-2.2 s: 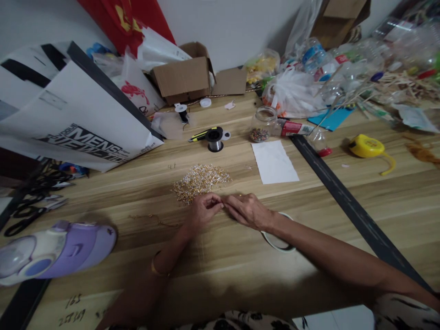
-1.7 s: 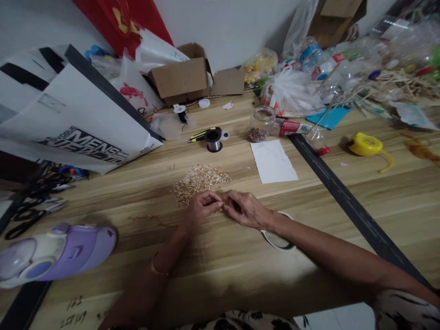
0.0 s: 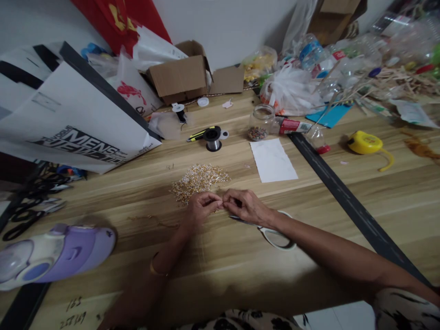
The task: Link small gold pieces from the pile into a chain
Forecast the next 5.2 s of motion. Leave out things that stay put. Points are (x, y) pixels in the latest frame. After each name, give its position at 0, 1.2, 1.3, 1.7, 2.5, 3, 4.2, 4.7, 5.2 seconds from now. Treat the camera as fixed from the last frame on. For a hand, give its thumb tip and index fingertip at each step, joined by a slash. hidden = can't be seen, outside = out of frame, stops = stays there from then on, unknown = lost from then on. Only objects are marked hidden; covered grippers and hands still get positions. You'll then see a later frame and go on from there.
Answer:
left hand: (224, 204)/(221, 204) (223, 204)/(227, 204) (222, 204)/(226, 203) (221, 203)/(224, 202) (222, 201)/(223, 204) (222, 203)/(223, 204) (222, 201)/(220, 194) (221, 200)/(220, 196) (221, 200)/(225, 201)

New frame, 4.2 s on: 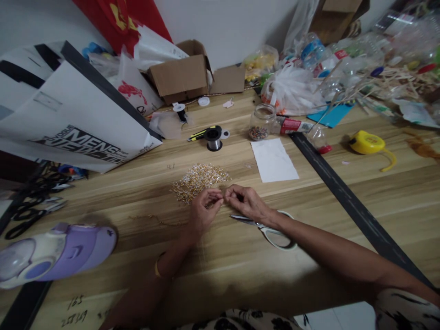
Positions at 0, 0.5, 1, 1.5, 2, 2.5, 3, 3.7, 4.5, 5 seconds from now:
left hand: (223, 201)/(221, 194) (222, 200)/(221, 196) (222, 200)/(225, 201) (222, 200)/(225, 201) (222, 200)/(224, 202) (223, 200)/(225, 202) (224, 201)/(224, 203) (224, 203)/(225, 205) (222, 197)/(220, 200) (221, 197)/(218, 199)

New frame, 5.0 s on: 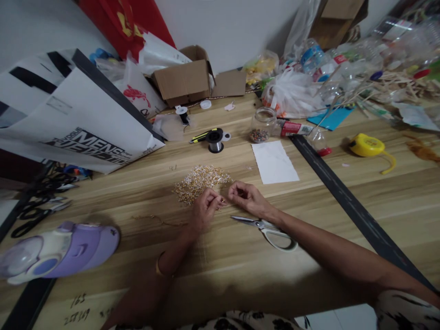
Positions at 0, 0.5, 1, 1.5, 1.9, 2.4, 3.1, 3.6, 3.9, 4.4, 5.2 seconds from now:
left hand: (222, 197)/(219, 200) (221, 198)/(217, 200) (219, 197)/(217, 199) (221, 198)/(220, 199) (223, 201)/(224, 197) (223, 200)/(225, 201) (224, 202)/(224, 202) (225, 203)/(225, 203) (223, 205)/(225, 207) (223, 204)/(224, 207) (222, 203)/(222, 203)

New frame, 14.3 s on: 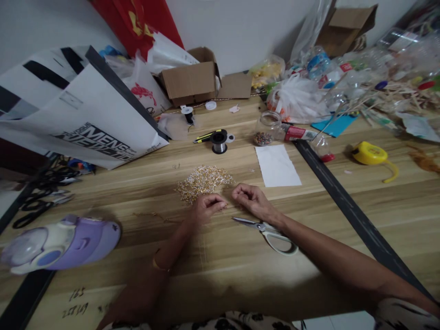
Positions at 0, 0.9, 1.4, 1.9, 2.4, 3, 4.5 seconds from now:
right hand: (233, 196)/(235, 200) (230, 203)/(234, 208) (230, 201)/(236, 205) (229, 203)/(235, 207) (231, 202)/(235, 206) (233, 202)/(226, 188) (227, 207)/(228, 206)

